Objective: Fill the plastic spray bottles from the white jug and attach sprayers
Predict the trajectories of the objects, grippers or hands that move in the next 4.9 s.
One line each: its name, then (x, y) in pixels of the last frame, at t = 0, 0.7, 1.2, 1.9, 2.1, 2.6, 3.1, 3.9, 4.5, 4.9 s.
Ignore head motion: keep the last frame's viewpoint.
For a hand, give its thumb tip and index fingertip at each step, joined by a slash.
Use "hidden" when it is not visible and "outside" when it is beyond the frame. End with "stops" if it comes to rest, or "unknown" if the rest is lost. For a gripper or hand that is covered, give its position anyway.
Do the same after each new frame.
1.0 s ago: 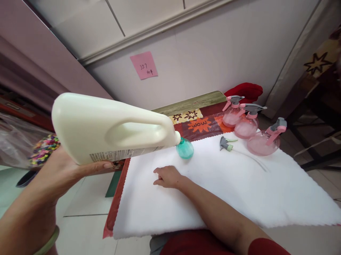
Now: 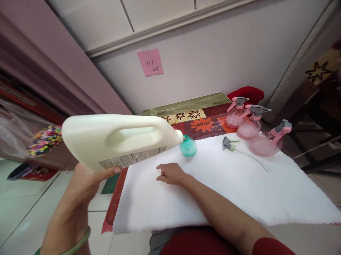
white detergent jug: (120, 140) (146, 157) (137, 160) (126, 166) (123, 162) (128, 159) stops
green plastic bottle: (188, 147) (188, 147) (188, 147) (188, 147) (188, 147) (188, 147) (188, 147) (187, 145) (179, 163) (177, 177)
grey and green sprayer head: (229, 145) (229, 145) (229, 145) (229, 145) (229, 145) (229, 145) (229, 143) (259, 86) (239, 85) (196, 109)
left hand: (124, 166)/(110, 147) (133, 180)/(139, 167) (124, 182)/(104, 171) (123, 178)/(120, 177) (123, 172)/(121, 174) (124, 167)/(123, 169) (136, 173)/(100, 174) (196, 151)/(180, 142) (191, 173)/(168, 160) (180, 195)/(170, 164)
right hand: (158, 180)/(156, 171) (155, 185)/(162, 159) (144, 178)/(147, 152) (167, 182)/(165, 164) (165, 187)/(167, 165) (178, 187)/(177, 171) (230, 148)/(233, 146) (251, 99)/(242, 99) (226, 114)/(215, 104) (184, 132)/(183, 126)

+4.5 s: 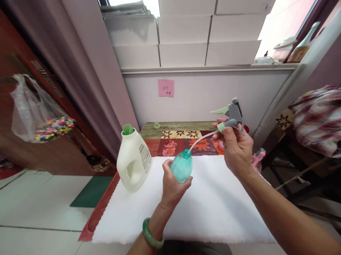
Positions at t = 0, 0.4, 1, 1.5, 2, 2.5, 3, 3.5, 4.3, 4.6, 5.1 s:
green plastic bottle: (182, 167) (180, 177) (182, 181) (186, 183) (184, 182) (179, 178) (175, 185) (182, 180) (174, 180) (177, 178) (173, 175)
grey and green sprayer head: (232, 115) (205, 125) (189, 141) (195, 141) (193, 139) (188, 137) (188, 143) (200, 142) (195, 144) (201, 139) (193, 142)
left hand: (192, 177)/(174, 163) (184, 190)/(175, 166) (166, 179)/(182, 173) (170, 174)/(198, 185) (170, 171)/(198, 190) (164, 175)/(176, 174) (182, 190)/(169, 194) (163, 170)/(195, 179) (183, 187)/(158, 178) (171, 202)/(153, 166) (179, 187)/(164, 166)
right hand: (225, 127)/(218, 122) (201, 134)/(196, 133) (188, 146)/(184, 149) (196, 148)/(190, 152) (197, 144)/(189, 153) (188, 143)/(183, 152) (188, 147)/(182, 156) (193, 151)/(188, 154) (188, 148)/(183, 155) (196, 149)/(189, 153) (187, 148)/(177, 157)

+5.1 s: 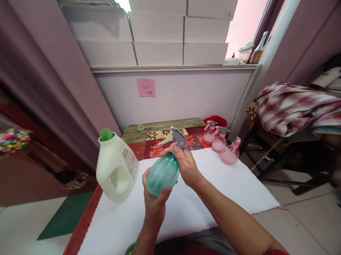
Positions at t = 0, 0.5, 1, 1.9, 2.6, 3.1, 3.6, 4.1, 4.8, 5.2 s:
green plastic bottle: (163, 175) (159, 168) (187, 148) (195, 135) stops
grey and green sprayer head: (178, 138) (161, 136) (189, 132) (196, 122) stops
left hand: (169, 185)/(153, 168) (151, 175)/(159, 162) (179, 181)/(172, 169) (177, 182)/(173, 169) (177, 181)/(172, 167) (175, 201)/(168, 181) (174, 201)/(167, 182) (172, 199)/(167, 183) (174, 240)/(176, 202) (172, 237)/(178, 203)
right hand: (173, 145)/(164, 155) (156, 177)/(164, 159) (183, 149)/(190, 141) (190, 143)/(200, 135) (192, 175)/(195, 161) (192, 176)/(195, 162) (196, 175)/(196, 163) (197, 174)/(196, 167) (208, 233)/(196, 200) (211, 223)/(196, 201)

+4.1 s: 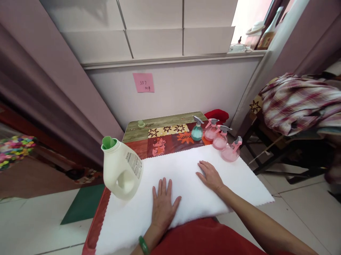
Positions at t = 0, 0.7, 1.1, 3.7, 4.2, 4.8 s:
left hand: (176, 196)/(171, 181) (179, 230)/(179, 199) (177, 228)/(181, 200) (167, 142)/(179, 138) (195, 177)/(185, 149) (171, 143)/(175, 155)
right hand: (198, 172)/(197, 164) (208, 224)/(197, 197) (210, 216)/(197, 197) (175, 145)/(166, 148) (178, 143)/(164, 154) (171, 155)/(169, 153)

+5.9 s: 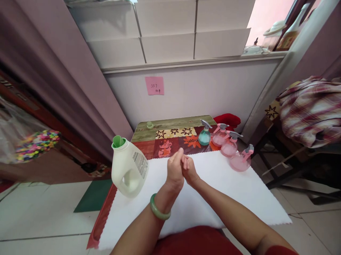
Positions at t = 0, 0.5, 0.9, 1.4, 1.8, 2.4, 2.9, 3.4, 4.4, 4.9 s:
white detergent jug: (129, 168) (129, 168) (129, 168) (129, 168) (129, 168) (134, 163) (162, 146) (166, 156) stops
left hand: (182, 149)/(184, 166) (171, 150)/(165, 129) (170, 152)/(166, 130) (175, 154)/(172, 135) (129, 173)/(105, 175) (135, 176)/(133, 174) (183, 153)/(180, 150) (191, 170)/(183, 162) (150, 162)/(145, 156) (143, 172)/(140, 170)
right hand: (177, 154)/(178, 165) (188, 143)/(183, 126) (188, 146)/(184, 127) (184, 151)/(183, 135) (198, 174)/(203, 181) (199, 176)/(203, 182) (199, 176)/(203, 182) (199, 175)/(201, 178) (199, 164)/(205, 154) (230, 161)/(248, 157)

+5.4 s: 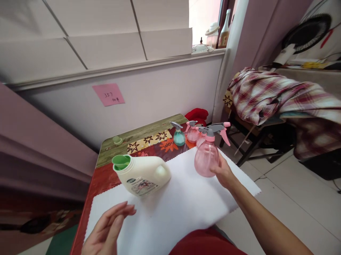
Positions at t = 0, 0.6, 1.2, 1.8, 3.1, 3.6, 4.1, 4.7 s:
pink plastic bottle: (207, 159) (170, 227) (154, 205) (164, 192) (153, 160) (148, 160) (148, 158) (145, 156)
grey and pink sprayer head: (216, 131) (135, 188) (114, 175) (124, 175) (97, 230) (102, 223) (109, 221) (109, 221)
right hand: (209, 167)/(206, 149) (185, 218)/(153, 219) (178, 178)/(163, 177) (176, 199)/(171, 174) (155, 174)/(160, 146) (153, 170)/(156, 144) (155, 168)/(155, 142) (153, 166)/(152, 139)

